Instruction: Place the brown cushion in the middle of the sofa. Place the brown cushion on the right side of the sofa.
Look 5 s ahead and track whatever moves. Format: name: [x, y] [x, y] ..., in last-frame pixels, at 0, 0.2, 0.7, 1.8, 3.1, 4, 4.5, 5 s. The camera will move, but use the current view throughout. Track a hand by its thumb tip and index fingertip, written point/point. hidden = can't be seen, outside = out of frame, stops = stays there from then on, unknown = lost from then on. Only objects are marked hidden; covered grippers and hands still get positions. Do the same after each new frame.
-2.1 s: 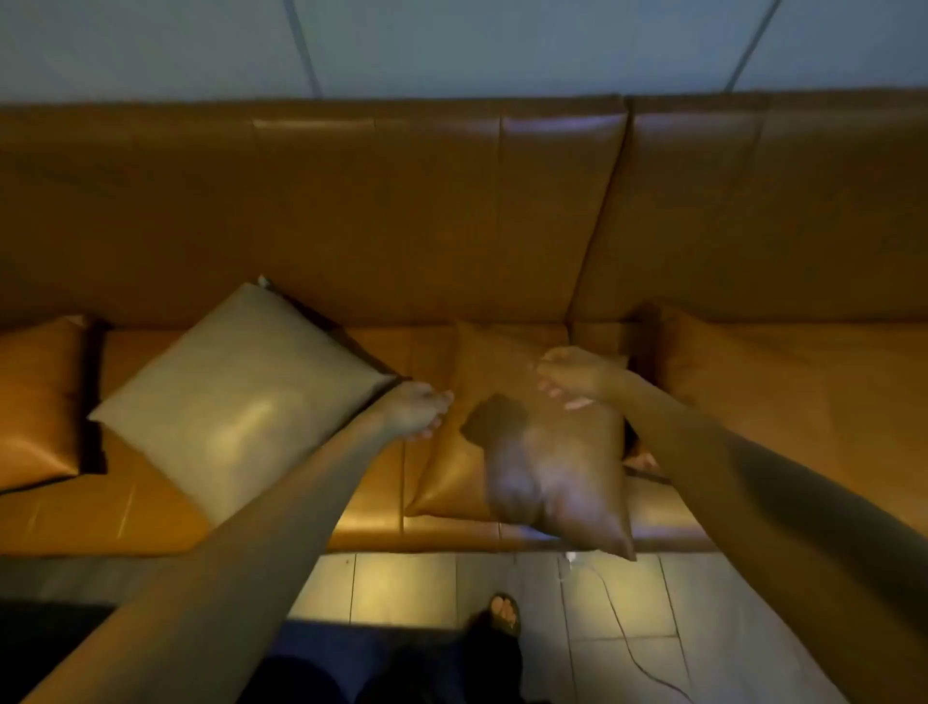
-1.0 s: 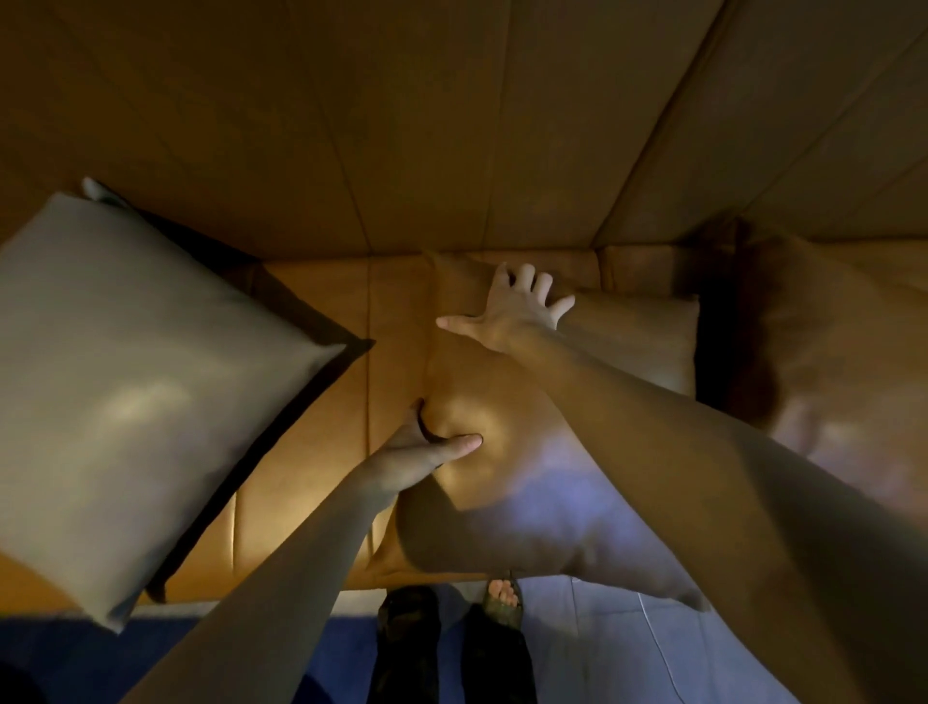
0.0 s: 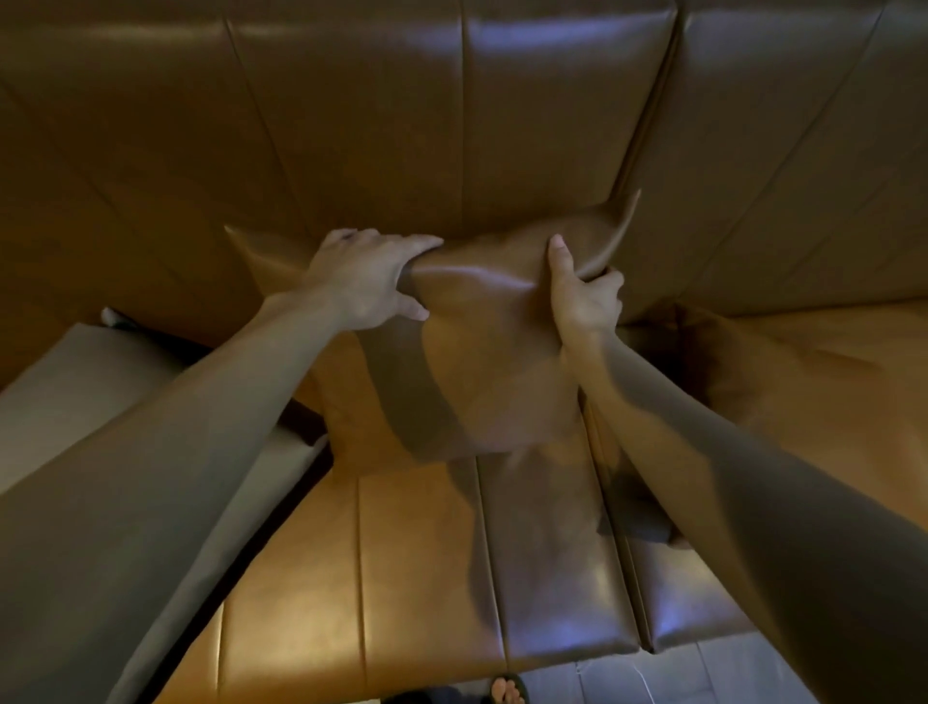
brown leather cushion: [450, 348] [450, 333] [450, 326] [450, 342] [482, 341] stops
brown leather cushion: [776, 414] [776, 414] [776, 414] [776, 414] [795, 456] [768, 389] [731, 322] [738, 320]
left hand: [431, 304]/[439, 227] [431, 282]/[439, 210] [367, 212]/[323, 182] [399, 299]/[384, 229] [702, 419]/[666, 408] [773, 362]/[767, 295] [713, 288]/[740, 230] [668, 295]/[665, 212]
right hand: [563, 235]/[605, 267] [569, 225]/[602, 252] [535, 218]/[607, 174] [473, 295]/[484, 230] [721, 387]/[769, 367] [846, 296]/[878, 319] [813, 253]/[863, 291] [746, 297]/[748, 228]

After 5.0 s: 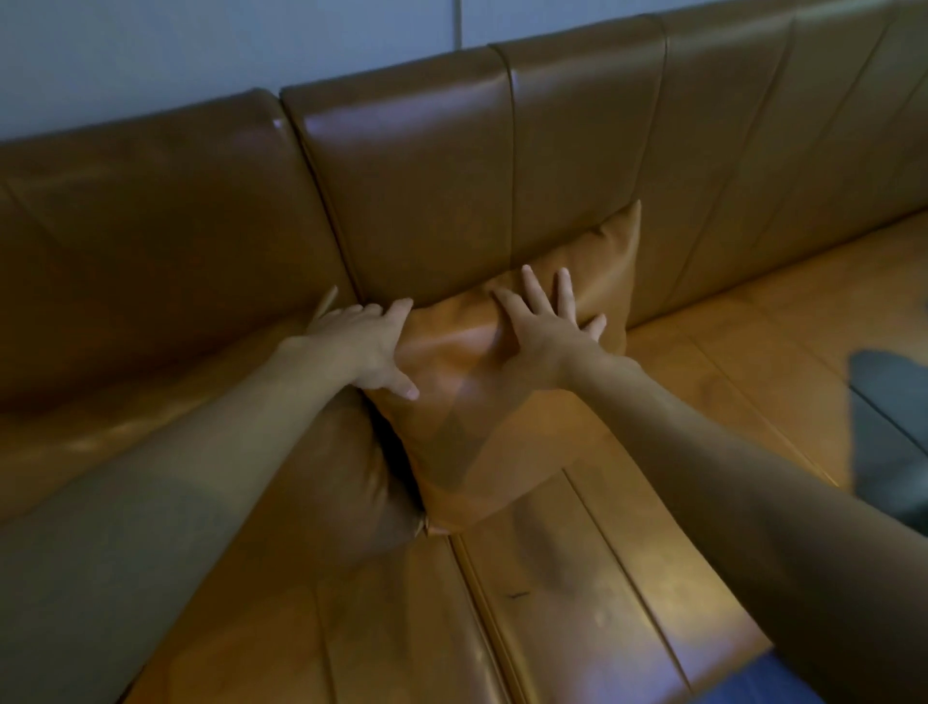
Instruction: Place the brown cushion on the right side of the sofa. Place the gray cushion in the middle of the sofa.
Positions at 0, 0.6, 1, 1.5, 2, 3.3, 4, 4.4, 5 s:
brown leather cushion: [508, 392] [513, 385] [501, 377] [434, 382] hidden hidden hidden hidden hidden
left hand: [425, 388]/[407, 296] [438, 348]/[428, 286] [423, 354]/[408, 281] [234, 316]/[252, 317] outside outside outside outside outside
right hand: [513, 364]/[495, 291] [517, 326]/[521, 284] [496, 327]/[506, 286] [267, 298]/[268, 270] outside outside outside outside outside

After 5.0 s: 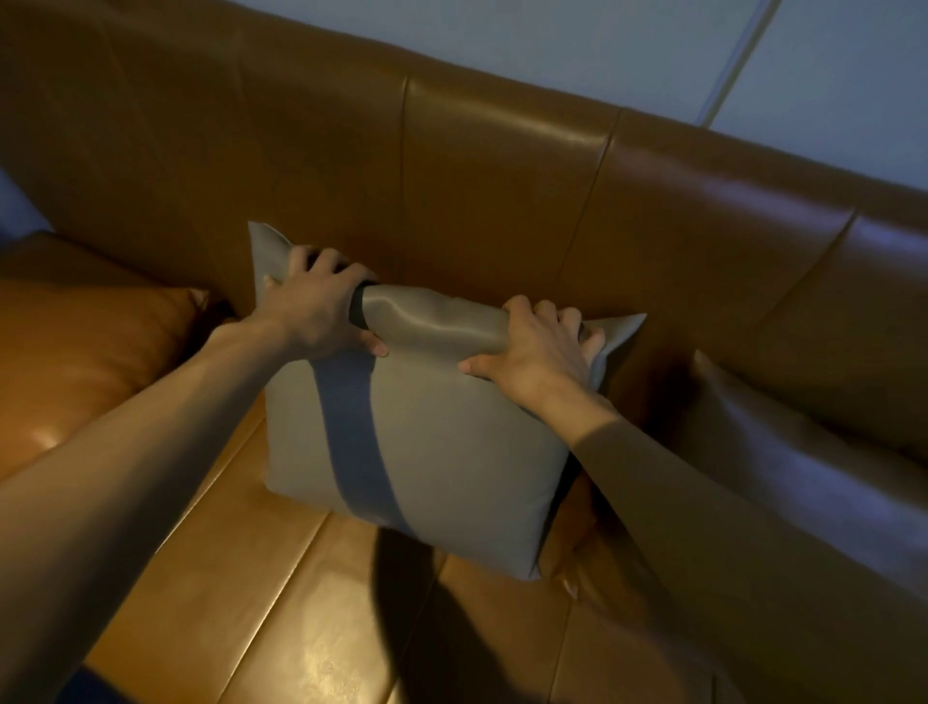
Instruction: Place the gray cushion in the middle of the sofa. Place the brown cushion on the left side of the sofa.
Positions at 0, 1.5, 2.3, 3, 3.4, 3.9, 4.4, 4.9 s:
gray cushion: [428, 414] [484, 379] stops
orange-brown leather cushion: [72, 363] [72, 363] [85, 414] [127, 390] [189, 307] [237, 326] [221, 329] [230, 335]
left hand: [392, 349]/[375, 275] [27, 342]/[15, 345] outside outside outside/[1, 245] [55, 209]/[73, 261] [129, 241]/[150, 187] [138, 245]/[148, 184]
right hand: [462, 354]/[503, 311] [132, 315]/[143, 326] [63, 321]/[151, 318] [123, 276]/[196, 321] [185, 215]/[254, 283] [220, 242]/[266, 291] [170, 220]/[207, 200] [185, 257]/[238, 216]

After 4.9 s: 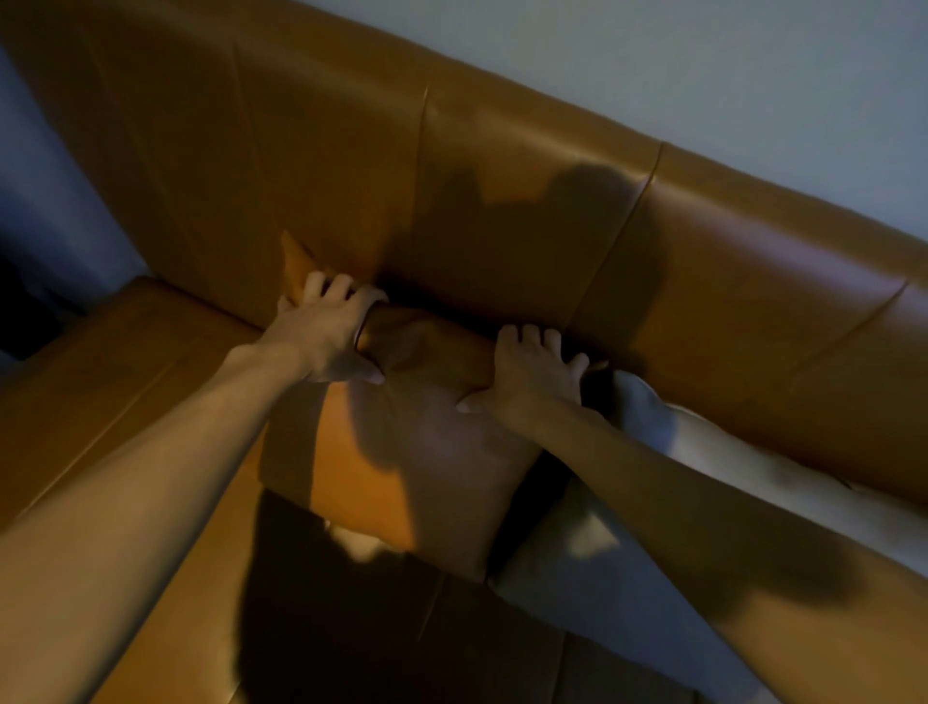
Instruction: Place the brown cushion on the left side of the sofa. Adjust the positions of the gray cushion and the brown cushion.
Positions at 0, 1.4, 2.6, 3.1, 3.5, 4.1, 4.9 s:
gray cushion: [703, 552] [851, 634] [826, 605] [792, 593] [795, 591] [757, 570] [757, 570]
orange-brown leather cushion: [413, 433] [373, 415] [373, 415] [373, 415] [373, 415] [415, 431] [431, 423]
left hand: [384, 374]/[384, 292] [772, 470]/[731, 395] [803, 527]/[804, 448] [789, 521]/[785, 438] [793, 472]/[776, 403] [423, 374]/[426, 297] [413, 374]/[413, 295]
right hand: [459, 400]/[503, 340] [875, 526]/[875, 481] outside outside outside [558, 363]/[558, 345] [546, 389]/[565, 367]

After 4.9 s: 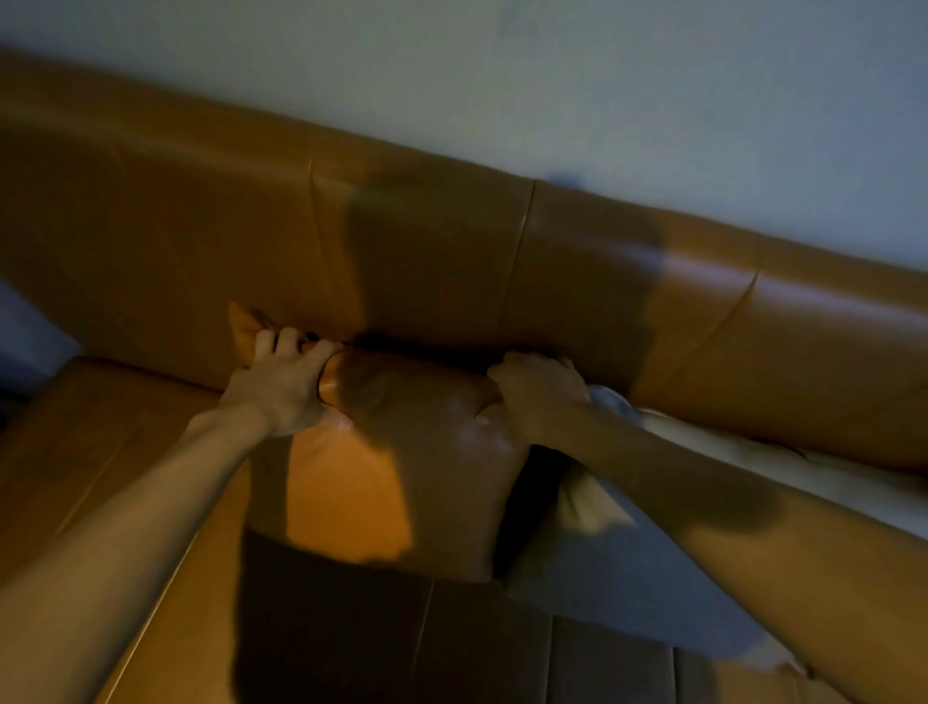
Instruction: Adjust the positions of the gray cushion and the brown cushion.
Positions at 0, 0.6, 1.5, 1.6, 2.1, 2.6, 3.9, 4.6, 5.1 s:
gray cushion: [689, 537] [714, 543] [706, 549] [711, 550] [733, 551] [731, 551] outside outside outside
orange-brown leather cushion: [389, 457] [408, 460] [450, 467] [450, 467] [451, 466] [452, 469] hidden hidden hidden
left hand: [356, 421]/[345, 344] [546, 418]/[516, 362] [655, 447]/[620, 417] [655, 452]/[619, 413] [509, 475]/[530, 378] [513, 463]/[525, 385] [921, 565]/[890, 479] outside outside
right hand: [481, 414]/[497, 388] [606, 391]/[619, 368] [818, 519]/[828, 468] [810, 517]/[826, 464] [723, 498]/[743, 414] [703, 492]/[724, 426] outside outside outside

